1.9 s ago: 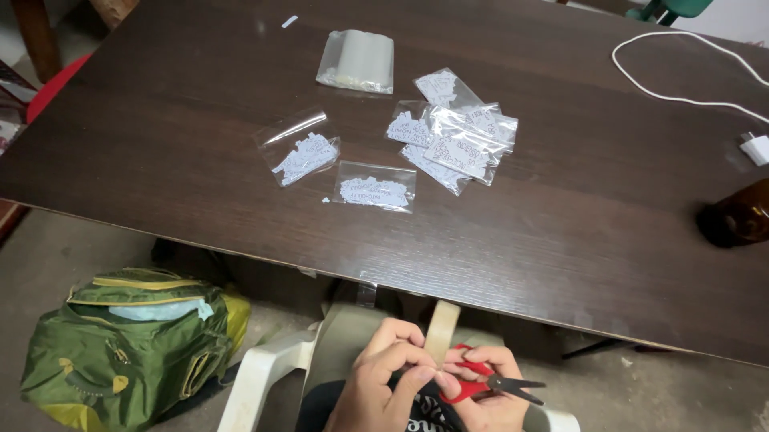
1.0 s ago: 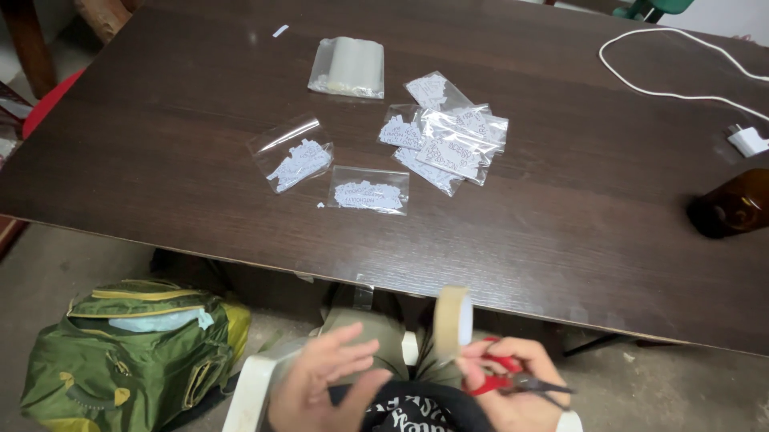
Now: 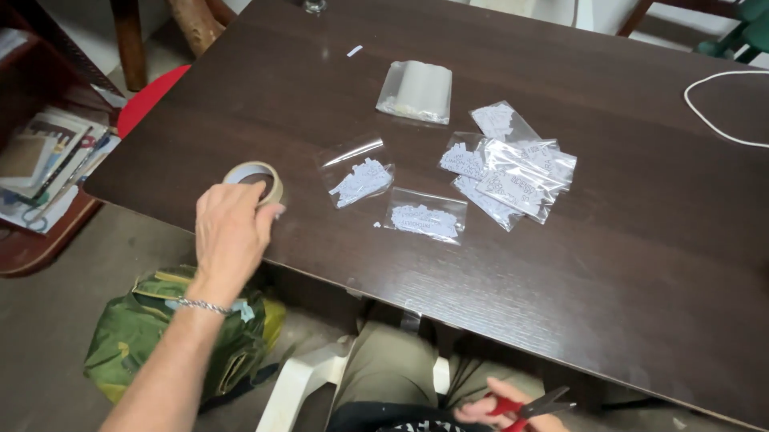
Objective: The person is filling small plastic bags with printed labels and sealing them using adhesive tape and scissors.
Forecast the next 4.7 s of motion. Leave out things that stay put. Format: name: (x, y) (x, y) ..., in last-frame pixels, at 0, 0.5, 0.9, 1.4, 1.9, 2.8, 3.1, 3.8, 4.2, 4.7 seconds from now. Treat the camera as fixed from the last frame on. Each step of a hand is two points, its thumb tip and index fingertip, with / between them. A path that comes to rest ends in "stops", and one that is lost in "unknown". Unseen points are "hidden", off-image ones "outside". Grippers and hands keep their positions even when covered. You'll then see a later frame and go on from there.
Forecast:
red-handled scissors: (524, 412) (545, 282) (515, 256) (495, 226) stops
small clear bag of printed labels: (425, 217) (425, 217) (425, 217) (425, 217) (425, 217) (425, 217) (425, 217) (423, 224) (433, 223) (452, 254)
short strip of clear tape: (411, 319) (411, 319) (411, 319) (409, 320) (407, 301) hidden hidden hidden hidden hidden
left hand: (275, 209)/(263, 206) (394, 329)/(402, 339) (400, 330)/(406, 341) (407, 323)/(410, 336) (396, 310)/(391, 294) (450, 370)/(451, 373) (446, 366)/(435, 375) (388, 340)/(385, 353) (386, 327)/(391, 344) (404, 286)/(407, 299)
right hand: outside/(491, 383) (567, 318)/(573, 307) (536, 295)/(531, 281) (414, 326)/(413, 306) (420, 307)/(417, 314) (431, 374)/(410, 373) (432, 384)/(423, 393) (444, 211)/(442, 217) (440, 226)/(442, 194) (470, 223)/(473, 217)

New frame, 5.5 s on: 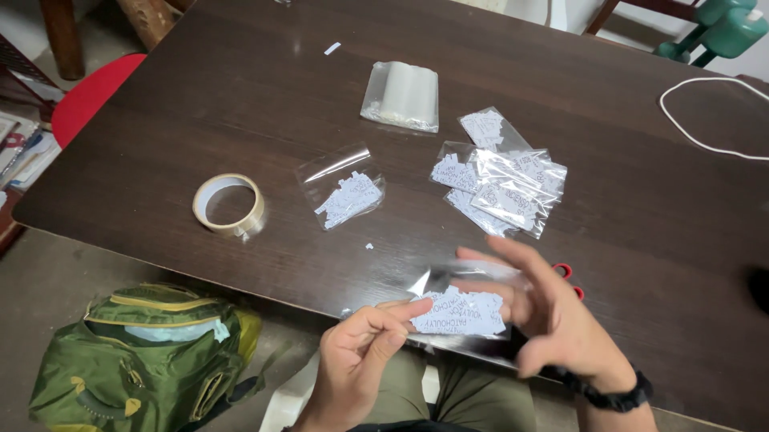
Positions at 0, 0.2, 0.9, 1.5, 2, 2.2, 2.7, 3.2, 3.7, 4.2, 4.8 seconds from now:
small clear bag of printed labels: (460, 307) (468, 322) (480, 310) (484, 327) (499, 323) (505, 334) (524, 334) (544, 422) (502, 321) (505, 334) (510, 346)
short strip of clear tape: hidden hidden hidden (513, 273) (522, 259) (524, 269) hidden hidden hidden hidden hidden
left hand: (400, 329)/(406, 340) (412, 343)/(418, 357) (469, 322)/(460, 308) (493, 274)/(514, 236) (540, 259)/(487, 165) (535, 318)/(516, 276) (528, 307)/(530, 309) (545, 387)/(560, 318) (499, 325)/(487, 311) (457, 304)/(474, 302) (524, 358)/(492, 298)
right hand: (514, 370)/(490, 241) (490, 297)/(482, 254) (504, 276)/(476, 270) (513, 292)/(481, 277) (548, 290)/(512, 281) (546, 296)/(509, 291) (576, 323)/(542, 325) (647, 376)/(613, 368) (537, 319)/(518, 315) (564, 319)/(543, 326) (593, 346)/(575, 286)

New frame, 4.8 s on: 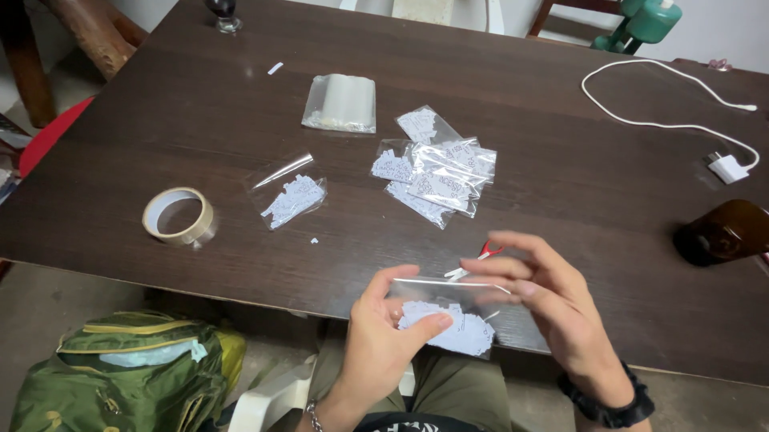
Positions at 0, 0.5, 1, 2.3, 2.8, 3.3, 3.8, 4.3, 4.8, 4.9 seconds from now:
small clear bag of printed labels: (447, 317) (451, 333) (465, 310) (464, 213) (461, 213) (487, 218) stops
small clear bag of printed labels: (288, 192) (288, 192) (288, 192) (288, 192) (293, 191) (297, 188) (381, 252) stops
left hand: (449, 320)/(422, 272) (451, 331)/(427, 296) (456, 306)/(431, 271) (276, 217)/(260, 184) (270, 187)/(264, 173) (286, 168)/(271, 169) (345, 229)/(340, 210) (298, 325)/(297, 330) (298, 327)/(296, 325) (303, 324)/(299, 334)
right hand: (501, 297)/(484, 249) (448, 321)/(458, 307) (484, 300)/(504, 279) (451, 348)/(447, 334) (472, 210)/(495, 180) (502, 180)/(521, 153) (414, 234)/(423, 204) (391, 318)/(401, 272) (365, 326)/(366, 290) (363, 329)/(363, 293)

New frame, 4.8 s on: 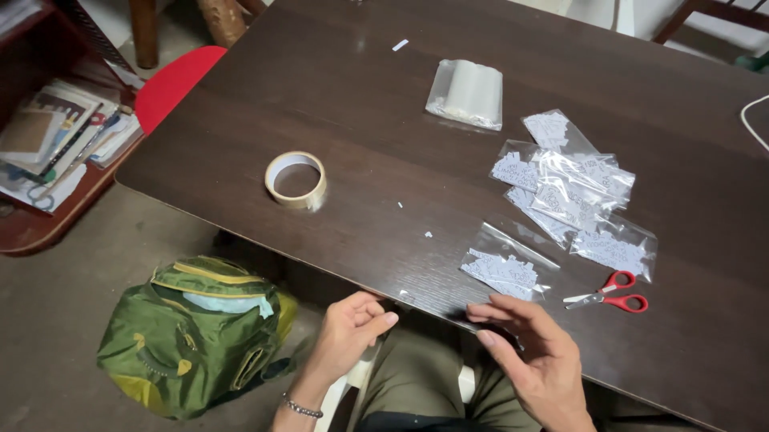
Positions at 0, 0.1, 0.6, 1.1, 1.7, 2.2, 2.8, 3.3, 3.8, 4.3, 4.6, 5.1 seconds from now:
small clear bag of printed labels: (508, 266) (508, 266) (508, 266) (508, 266) (508, 266) (508, 266) (508, 266) (508, 266) (508, 266) (521, 261) (558, 286) (616, 350)
short strip of clear tape: (402, 299) (402, 299) (402, 299) (404, 303) (407, 298) (404, 288) (411, 292) hidden hidden hidden (504, 222) hidden
left hand: (394, 316)/(390, 313) (399, 314)/(393, 323) (398, 318)/(397, 316) (401, 318)/(398, 331) (403, 303)/(407, 314) (374, 278)/(373, 280) (406, 288)/(385, 279) (449, 306)/(464, 299) (468, 290)/(470, 309) (516, 246)/(525, 249) (498, 213)/(503, 212) (544, 329)/(547, 320)
right hand: (484, 337)/(490, 301) (481, 339)/(486, 302) (459, 329)/(464, 298) (460, 324)/(464, 295) (419, 312)/(417, 292) (419, 291)/(414, 303) (420, 288)/(414, 298) (468, 320)/(468, 336) (527, 293)/(527, 270) (550, 240)/(553, 243) (597, 258)/(583, 250) (625, 276)/(612, 277)

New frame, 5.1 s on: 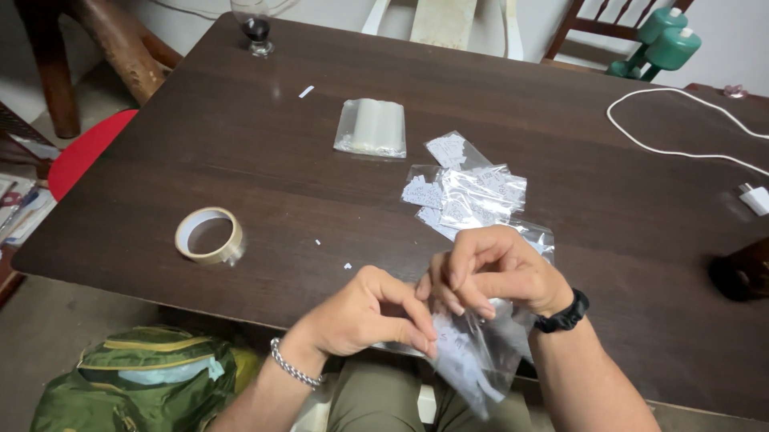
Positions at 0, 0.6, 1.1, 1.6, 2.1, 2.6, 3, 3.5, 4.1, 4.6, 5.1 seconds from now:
small clear bag of printed labels: (475, 354) (439, 324) (460, 335) (467, 337) (486, 329) (487, 331) (489, 324) (388, 299) (422, 356) (433, 353) (436, 321)
left hand: (430, 345)/(432, 336) (428, 337)/(429, 342) (457, 296)/(447, 300) (475, 285)/(460, 281) (482, 313)/(463, 256) (507, 311)/(503, 316) (481, 373)/(478, 299) (401, 321)/(404, 313) (416, 331)/(405, 290) (408, 335)/(414, 337) (395, 286)/(408, 279)
right hand: (467, 286)/(460, 289) (472, 299)/(451, 288) (482, 300)/(448, 296) (495, 305)/(456, 300) (518, 299)/(480, 293) (504, 303)/(490, 316) (534, 299)/(498, 311) (410, 376)/(411, 299) (443, 340)/(424, 347) (468, 329)/(452, 322) (487, 295)/(468, 299)

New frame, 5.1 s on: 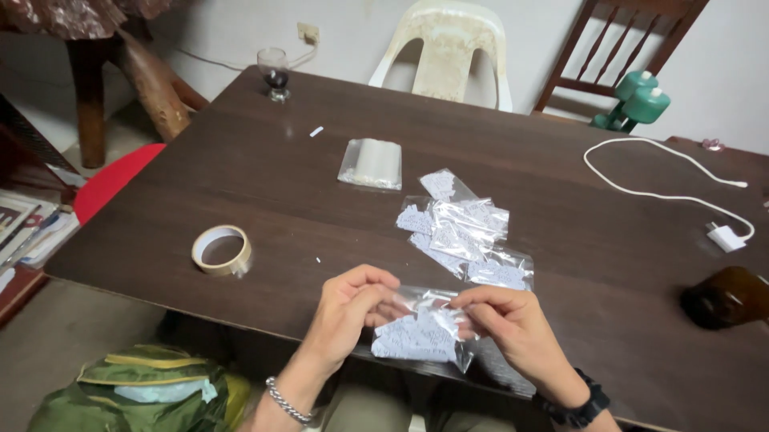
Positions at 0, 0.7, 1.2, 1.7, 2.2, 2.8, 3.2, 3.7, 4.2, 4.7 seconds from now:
red-handled scissors: (504, 306) (504, 306) (504, 306) (504, 306) (504, 306) (504, 306) (504, 306) (504, 306) (512, 325) (609, 318)
small clear bag of printed labels: (423, 329) (441, 305) (438, 310) (429, 309) (426, 296) (440, 346) (445, 347) (433, 238) (448, 240) (470, 235)
left hand: (386, 291)/(398, 287) (422, 316)/(412, 252) (444, 313)/(423, 267) (442, 336)/(411, 259) (430, 301)/(406, 260) (449, 351)/(433, 320) (451, 351)/(439, 326) (419, 249)/(432, 231) (485, 286)/(466, 236) (477, 240)/(455, 209)
right hand: (469, 305)/(452, 309) (484, 291)/(476, 312) (483, 288)/(471, 250) (438, 299)/(438, 271) (459, 329)/(474, 274) (452, 341)/(467, 301) (463, 338)/(480, 302) (507, 323)/(523, 281) (489, 382)/(497, 328) (502, 295)/(512, 259)

